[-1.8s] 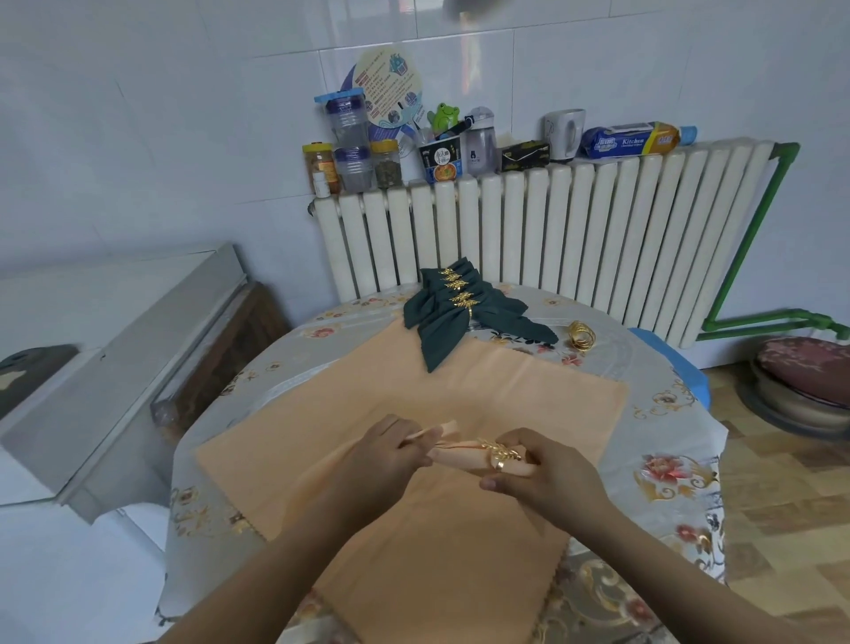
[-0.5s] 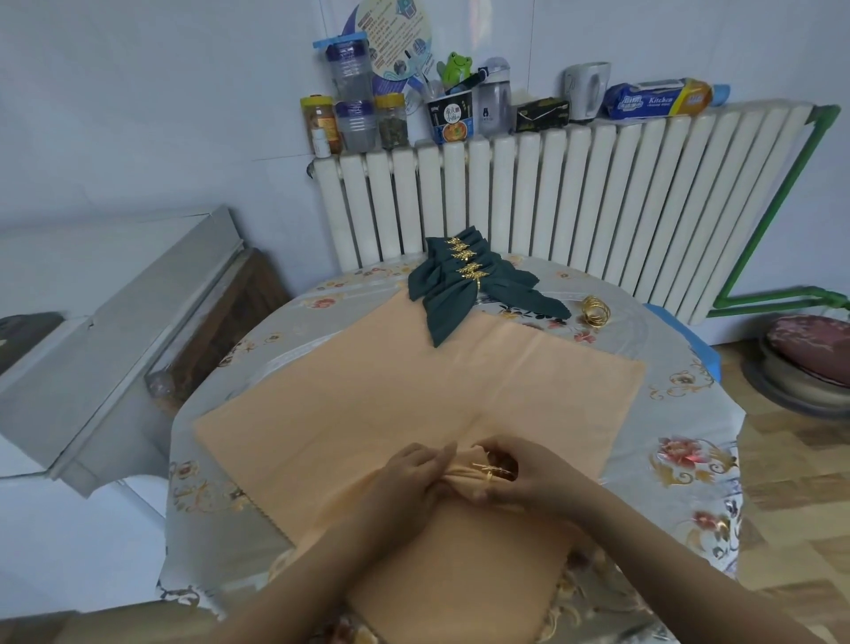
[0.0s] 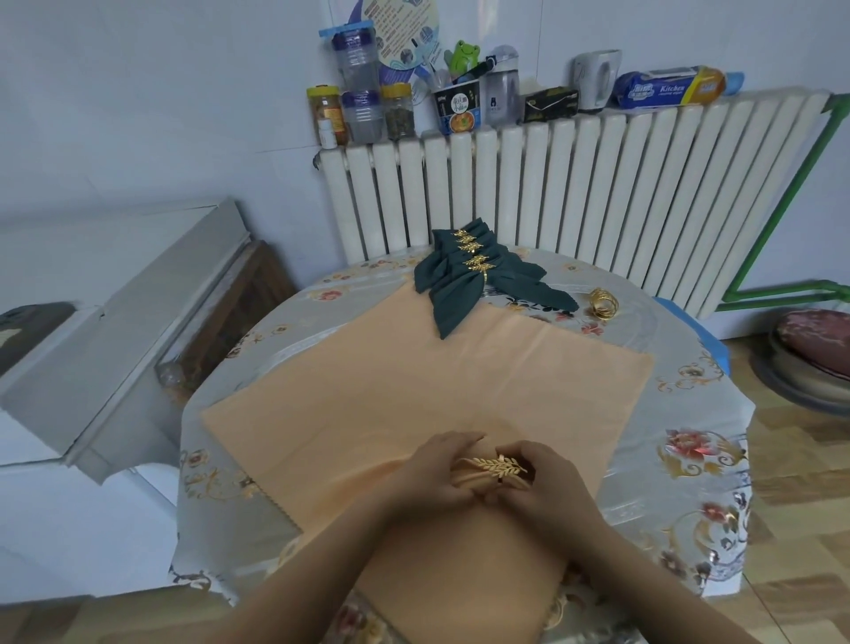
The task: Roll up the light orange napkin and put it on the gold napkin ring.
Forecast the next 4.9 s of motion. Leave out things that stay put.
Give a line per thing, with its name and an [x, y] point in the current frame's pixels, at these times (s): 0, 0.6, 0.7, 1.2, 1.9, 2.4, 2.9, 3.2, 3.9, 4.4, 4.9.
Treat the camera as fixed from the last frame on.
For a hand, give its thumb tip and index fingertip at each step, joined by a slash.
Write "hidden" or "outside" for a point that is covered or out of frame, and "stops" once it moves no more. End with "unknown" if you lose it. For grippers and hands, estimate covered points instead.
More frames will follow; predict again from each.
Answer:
light orange napkin: [478, 478] [471, 477] [472, 479] [486, 482] [449, 476] [421, 476] [417, 486] [421, 493] [427, 445] [441, 446] [443, 452]
gold leaf napkin ring: [497, 466] [488, 468] [489, 469] [481, 467] [428, 467] [421, 463] [429, 466] [431, 472] [436, 424] [453, 429] [463, 435]
left hand: [489, 489]/[483, 431] [472, 487]/[479, 457] [472, 486]/[479, 463] [493, 492]/[490, 457] [428, 485]/[417, 442] [410, 479]/[403, 476] [397, 470]/[386, 477] [394, 454]/[380, 490] [414, 414]/[424, 421] [453, 431]/[437, 417] [459, 430]/[448, 411]
right hand: [482, 498]/[489, 452] [482, 495]/[483, 455] [493, 491]/[486, 454] [490, 487]/[491, 461] [460, 494]/[456, 440] [425, 474]/[423, 454] [433, 468]/[446, 431] [468, 450]/[471, 471] [470, 399]/[471, 429] [465, 404]/[468, 430] [468, 404]/[474, 434]

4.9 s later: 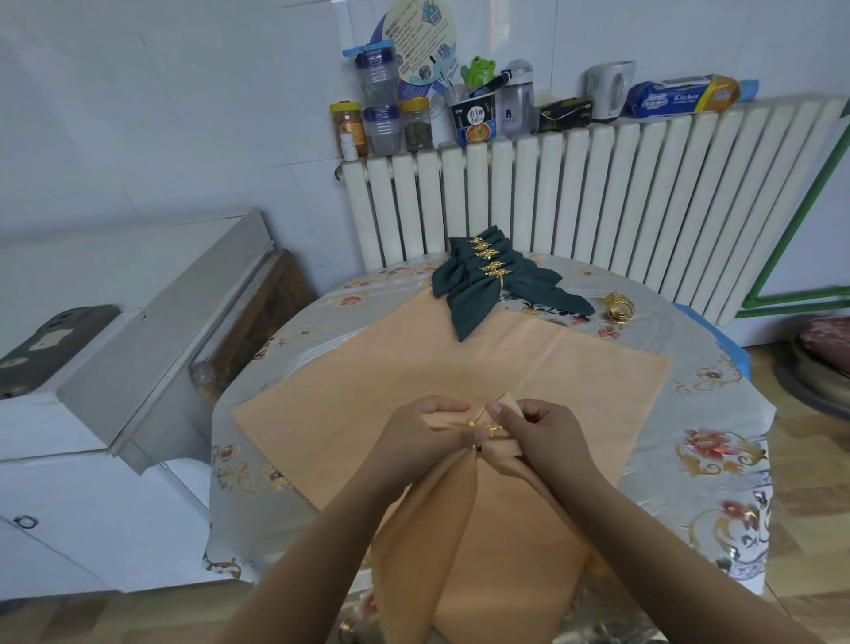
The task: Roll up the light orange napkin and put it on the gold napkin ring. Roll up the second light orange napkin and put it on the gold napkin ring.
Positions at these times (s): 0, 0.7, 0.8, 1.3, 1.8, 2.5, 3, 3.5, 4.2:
light orange napkin: [467, 446] [481, 391] [485, 367] [428, 297] [401, 224] [405, 257] stops
gold leaf napkin ring: [487, 429] [491, 375] [494, 351] [429, 283] [400, 217] [406, 250] stops
light orange napkin: [491, 511] [491, 511] [491, 511] [491, 511] [491, 511] [491, 511] [491, 511] [491, 511] [474, 487]
left hand: [483, 425]/[472, 407] [446, 351]/[454, 382] [458, 342]/[471, 350] [397, 282]/[392, 283] [387, 219]/[388, 220] [396, 259]/[388, 244] [419, 289]/[416, 272] [445, 390]/[446, 383] [451, 557]/[450, 470]
right hand: [491, 401]/[497, 430] [530, 348]/[522, 366] [533, 328]/[525, 341] [461, 279]/[462, 274] [428, 219]/[423, 216] [419, 258]/[420, 255] [438, 283]/[429, 264] [479, 376]/[469, 345] [524, 546]/[510, 499]

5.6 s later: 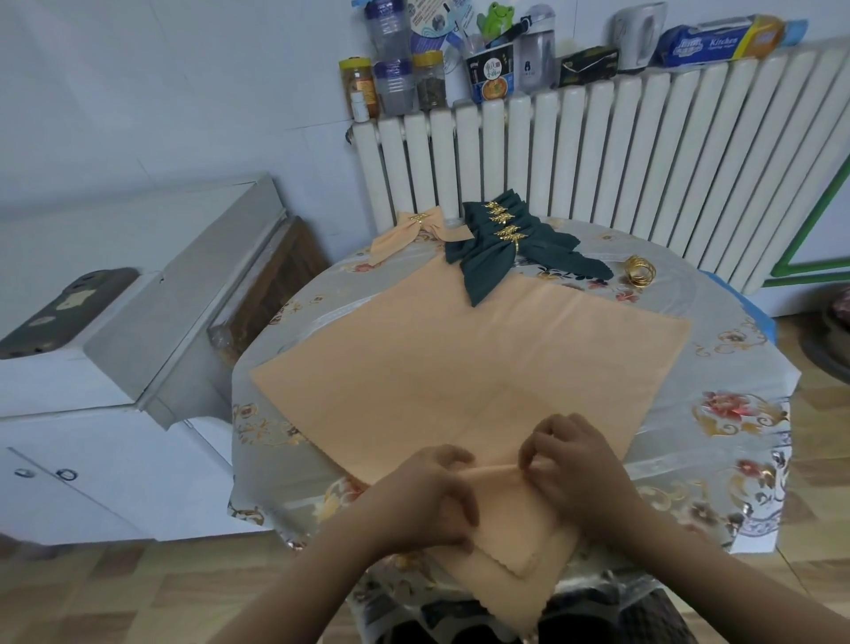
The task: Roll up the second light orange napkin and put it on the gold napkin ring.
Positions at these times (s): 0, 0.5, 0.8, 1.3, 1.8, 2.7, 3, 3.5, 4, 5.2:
light orange napkin: [485, 445] [483, 442] [490, 446] [497, 423] [501, 455] [498, 391] [492, 376] [494, 376] [492, 387] [491, 389]
left hand: [475, 532]/[482, 514] [483, 501]/[479, 501] [493, 485]/[474, 493] [447, 409]/[453, 446] [446, 392]/[424, 412] [466, 318]/[458, 310] [478, 296]/[483, 296] [478, 295]/[482, 296] [479, 325]/[482, 325] [475, 338]/[485, 337]
right hand: [524, 463]/[524, 466] [512, 544]/[515, 528] [515, 446]/[523, 466] [549, 401]/[577, 429] [549, 375]/[582, 395] [530, 316]/[537, 305] [506, 289]/[506, 291] [501, 289]/[502, 293] [507, 325]/[500, 324] [508, 341]/[504, 341]

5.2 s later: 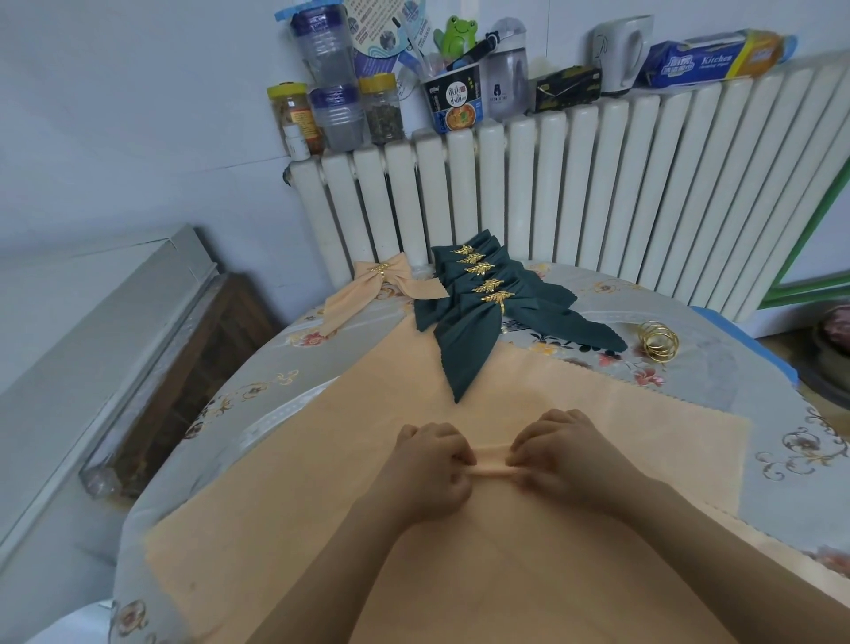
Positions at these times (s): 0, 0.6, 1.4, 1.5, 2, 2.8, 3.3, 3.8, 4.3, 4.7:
light orange napkin: [491, 544] [491, 543] [503, 584] [506, 584] [516, 613] [518, 621] outside outside outside [422, 639]
left hand: [463, 462]/[475, 456] [474, 463]/[471, 444] [477, 514]/[463, 506] [476, 516]/[463, 487] [463, 556]/[467, 550] [489, 574]/[464, 520] outside/[475, 621] outside/[509, 580] outside/[430, 610] [406, 615]/[389, 589]
right hand: [510, 470]/[503, 462] [502, 449]/[502, 434] [523, 501]/[522, 483] [523, 496]/[520, 460] [542, 555]/[553, 547] [546, 560]/[546, 512] outside/[582, 618] outside outside outside/[442, 622]

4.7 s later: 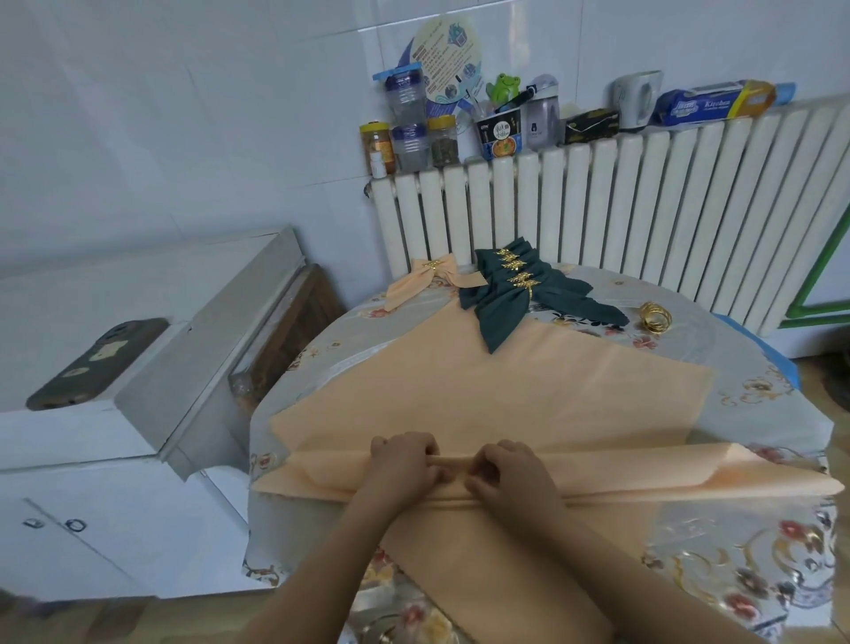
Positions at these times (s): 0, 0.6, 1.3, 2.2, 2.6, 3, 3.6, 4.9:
light orange napkin: [458, 477] [441, 479] [470, 489] [519, 489] [520, 486] [512, 497] [493, 502] [503, 477]
left hand: [448, 463]/[436, 451] [437, 481]/[412, 461] [435, 484]/[458, 483] [485, 496]/[491, 457] [483, 497]/[486, 464] [484, 483]/[489, 473] [470, 480]/[475, 466] [486, 481]/[498, 455]
right hand: [466, 474]/[472, 466] [447, 475]/[443, 454] [470, 498]/[486, 498] [541, 465]/[550, 447] [548, 468]/[551, 448] [518, 460]/[526, 466] [506, 478]/[493, 470] [522, 484]/[507, 471]

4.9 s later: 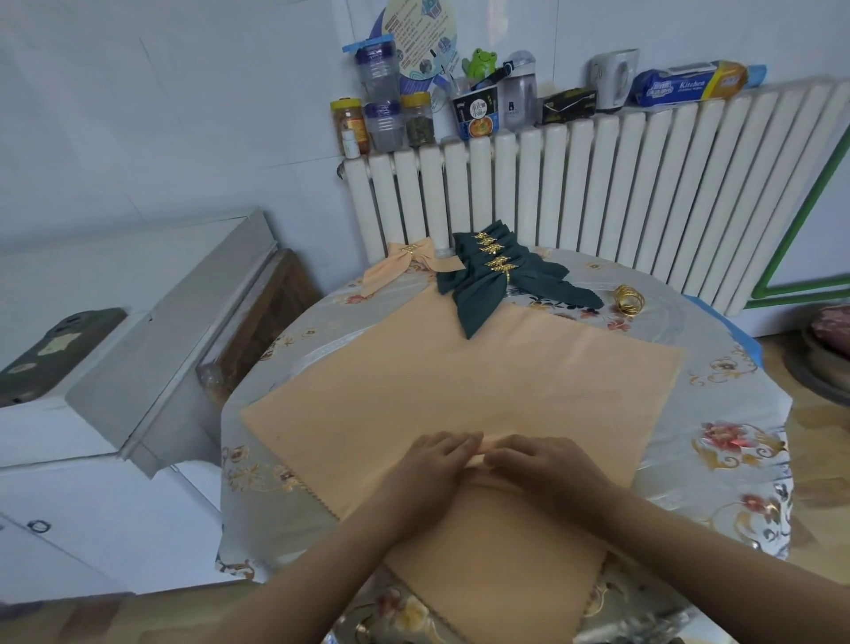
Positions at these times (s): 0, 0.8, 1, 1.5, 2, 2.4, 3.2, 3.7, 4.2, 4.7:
light orange napkin: [481, 461] [482, 448] [487, 445] [488, 445] [488, 443] [494, 430] [557, 344] [559, 339] [519, 348] [482, 358]
gold leaf napkin ring: [628, 301] [628, 301] [628, 301] [628, 301] [628, 301] [628, 301] [628, 301] [624, 306] [612, 311] [611, 356]
left hand: [464, 465]/[476, 439] [474, 458]/[483, 426] [472, 452]/[483, 427] [485, 461]/[485, 430] [480, 469]/[489, 434] [474, 433]/[486, 420] [531, 345]/[542, 334] [535, 339]/[546, 332] [492, 350]/[503, 337] [455, 368]/[458, 357]
right hand: [499, 467]/[485, 455] [487, 457]/[481, 447] [490, 457]/[485, 450] [492, 447]/[487, 439] [498, 443]/[490, 445] [511, 422]/[502, 419] [618, 307]/[650, 289] [617, 307]/[639, 305] [601, 328]/[611, 300] [589, 377]/[599, 347]

